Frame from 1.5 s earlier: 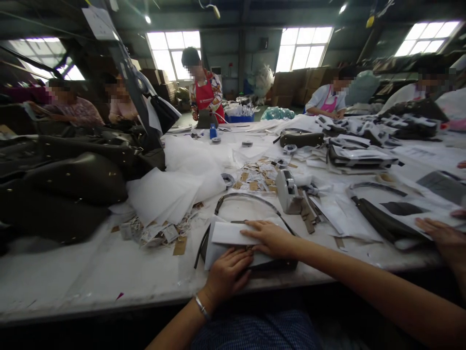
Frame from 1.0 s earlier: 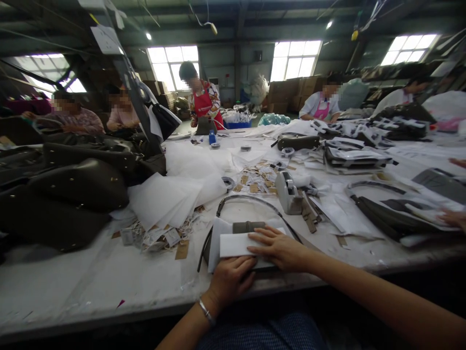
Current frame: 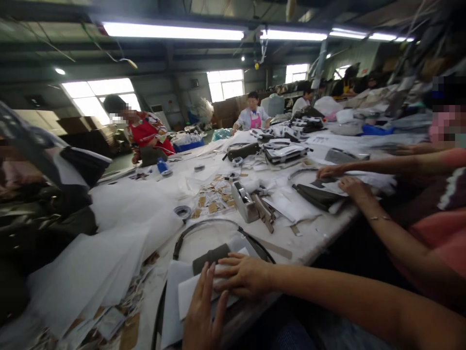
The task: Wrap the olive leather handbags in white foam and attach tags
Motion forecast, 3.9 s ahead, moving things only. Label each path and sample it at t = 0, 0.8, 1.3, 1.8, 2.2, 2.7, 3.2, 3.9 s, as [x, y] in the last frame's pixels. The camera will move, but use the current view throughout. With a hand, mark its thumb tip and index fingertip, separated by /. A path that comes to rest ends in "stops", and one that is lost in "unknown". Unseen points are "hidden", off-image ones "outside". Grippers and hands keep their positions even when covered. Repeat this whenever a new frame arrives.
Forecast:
olive leather handbag: [213, 280] [213, 280] [213, 280] [217, 272] [216, 270] [215, 275] stops
rectangular white foam pad: [213, 283] [216, 278] [216, 277] [217, 270] [216, 268] [216, 274] stops
white foam tube: hidden hidden [361, 297] outside [241, 299] [214, 316] [221, 311] [229, 305]
left hand: [221, 296]/[217, 270] [231, 299]/[228, 271] [227, 300]/[228, 272] [218, 297]/[225, 268] [222, 296]/[224, 266] [212, 302]/[225, 273] [227, 294]/[236, 268] [221, 297]/[233, 270]
right hand: [231, 290]/[217, 287] outside [357, 301]/[353, 291] outside/[287, 345] [245, 299]/[233, 294] [252, 290]/[232, 285] [253, 280]/[236, 274] [258, 275]/[254, 265]

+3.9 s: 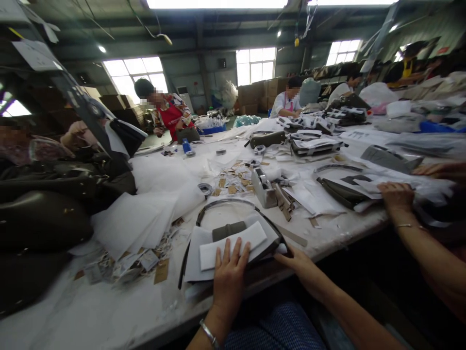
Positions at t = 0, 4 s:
right hand: [274, 251]/[269, 244] [305, 204]/[300, 204]

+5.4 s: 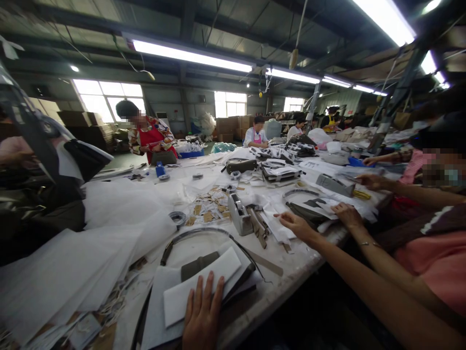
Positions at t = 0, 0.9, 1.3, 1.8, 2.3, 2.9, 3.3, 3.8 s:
olive leather handbag: [204, 285] [198, 276] [192, 276] [195, 274] [194, 272] [197, 287] stops
rectangular white foam pad: [203, 287] [189, 276] [184, 277] [183, 278] [186, 278] [197, 287] stops
white foam tube: [222, 313] [189, 312] [205, 293] [208, 287] [210, 292] [191, 335] stops
thin translucent foam strip: [278, 222] [242, 291] [248, 279] [243, 263] [225, 237] [226, 259] [230, 264] [222, 249]
left hand: [207, 304]/[222, 280] [197, 295]/[199, 267] [194, 297]/[197, 270] [194, 296]/[194, 270] [194, 300]/[198, 272] [203, 304]/[217, 281] [213, 304]/[218, 284] [218, 305]/[218, 283]
right hand: [278, 220]/[278, 223] [247, 299]/[248, 270] [250, 265]/[246, 253] [238, 250]/[234, 239] [222, 230]/[220, 228] [230, 271]/[220, 257] [232, 281]/[223, 276] [215, 252]/[220, 254]

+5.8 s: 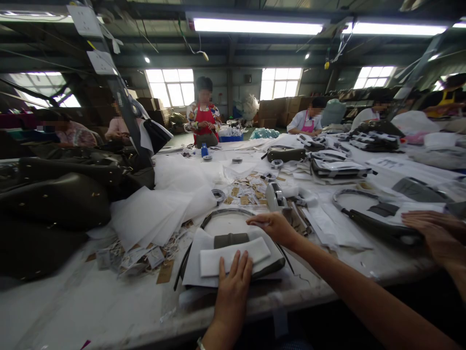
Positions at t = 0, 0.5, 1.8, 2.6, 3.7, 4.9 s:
thin translucent foam strip: [255, 228] [260, 247] [260, 250] [265, 257] [266, 262] [261, 252]
left hand: [243, 277]/[252, 259] [240, 277]/[252, 258] [242, 278]/[262, 262] [263, 278]/[264, 265] stops
right hand: [253, 224]/[248, 223] [275, 270]/[257, 267] [272, 274]/[263, 260] [285, 299]/[275, 277] [285, 288]/[274, 291] [267, 234]/[264, 234]

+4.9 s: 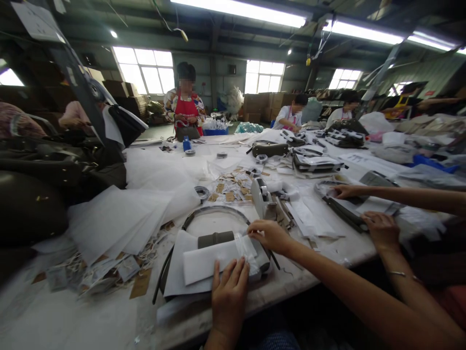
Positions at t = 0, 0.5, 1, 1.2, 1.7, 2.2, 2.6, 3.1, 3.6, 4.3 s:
piece of clear tape: hidden hidden [265, 193] [270, 200] [277, 214] [280, 247] [258, 275] [255, 209] hidden hidden

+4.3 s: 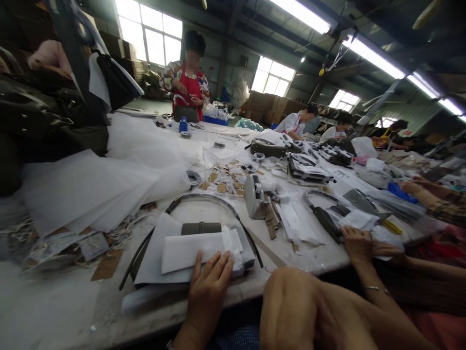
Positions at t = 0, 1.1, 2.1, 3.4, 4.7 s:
piece of clear tape: hidden [226, 253] [228, 256] [233, 249] [249, 253]
right hand: [339, 249]/[322, 264] [238, 263]/[240, 255] [236, 259]/[236, 255] [230, 249]/[229, 243] [226, 226]/[222, 223]

